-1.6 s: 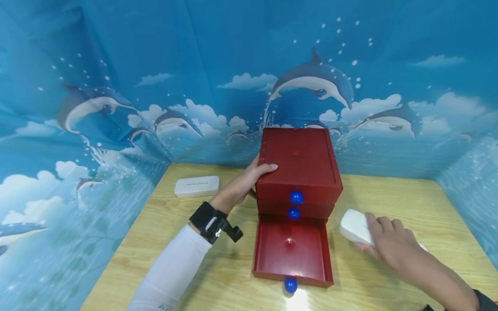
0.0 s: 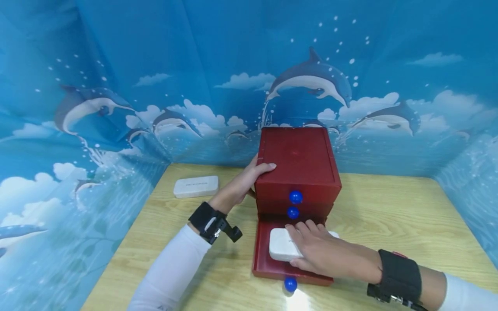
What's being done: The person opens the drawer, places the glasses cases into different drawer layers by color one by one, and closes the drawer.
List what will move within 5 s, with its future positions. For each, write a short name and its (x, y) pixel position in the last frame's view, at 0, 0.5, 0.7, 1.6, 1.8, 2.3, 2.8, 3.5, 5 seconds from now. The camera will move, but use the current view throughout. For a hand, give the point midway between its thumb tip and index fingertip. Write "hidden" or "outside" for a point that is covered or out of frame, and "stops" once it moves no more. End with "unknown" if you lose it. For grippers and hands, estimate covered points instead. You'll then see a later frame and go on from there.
white glasses case: (304, 244) (296, 243) (293, 245) (293, 234) (293, 232) (292, 229) stops
right hand: (287, 245) (280, 243) (278, 244) (278, 233) (278, 233) (279, 232) (279, 231) (282, 234) (315, 163)

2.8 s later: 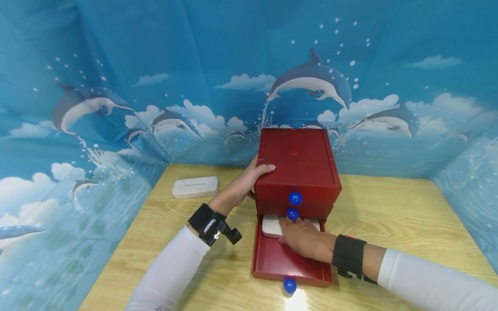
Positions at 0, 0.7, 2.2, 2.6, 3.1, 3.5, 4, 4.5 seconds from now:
left hand: (269, 156) (269, 156) (269, 156) (269, 156) (269, 156) (267, 157) (251, 171) (227, 178)
right hand: (278, 232) (282, 235) (316, 164) (318, 165) (316, 169) stops

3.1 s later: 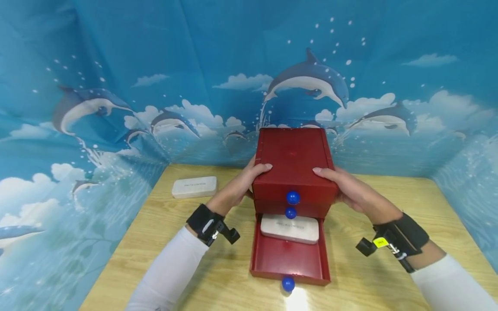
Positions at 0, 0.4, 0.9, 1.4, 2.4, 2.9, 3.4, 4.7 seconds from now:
white glasses case: (195, 187) (195, 187) (195, 187) (195, 187) (196, 185) (200, 191) (209, 202) (261, 236)
left hand: (266, 155) (265, 157) (249, 171) (225, 177) (205, 185) (205, 189) (214, 200) (268, 234)

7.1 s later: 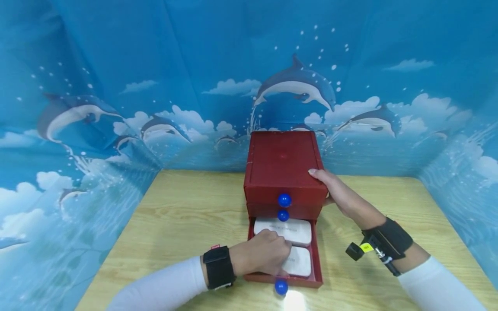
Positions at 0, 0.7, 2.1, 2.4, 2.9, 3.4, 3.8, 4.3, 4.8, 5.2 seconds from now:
white glasses case: (279, 259) (281, 260) (284, 250) stops
red drawer with blue knob: (282, 253) (282, 253) (282, 253) (282, 253) (282, 252) (284, 247) (284, 243) (283, 240) (284, 235) (284, 235)
left hand: (285, 266) (288, 263) (278, 308) (282, 299) (289, 290) (288, 285) (289, 281) (288, 276) (288, 271) (289, 272)

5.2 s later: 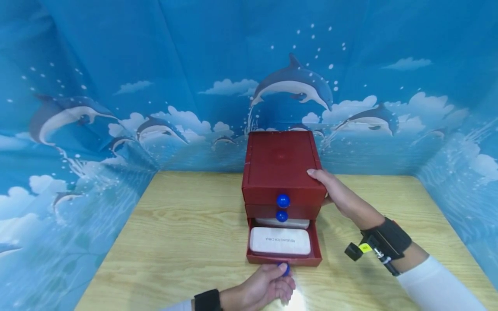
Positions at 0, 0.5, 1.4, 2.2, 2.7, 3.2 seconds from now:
red drawer with blue knob: (282, 236) (282, 235) (281, 227) stops
left hand: (288, 273) (288, 272) (286, 245) (286, 233) stops

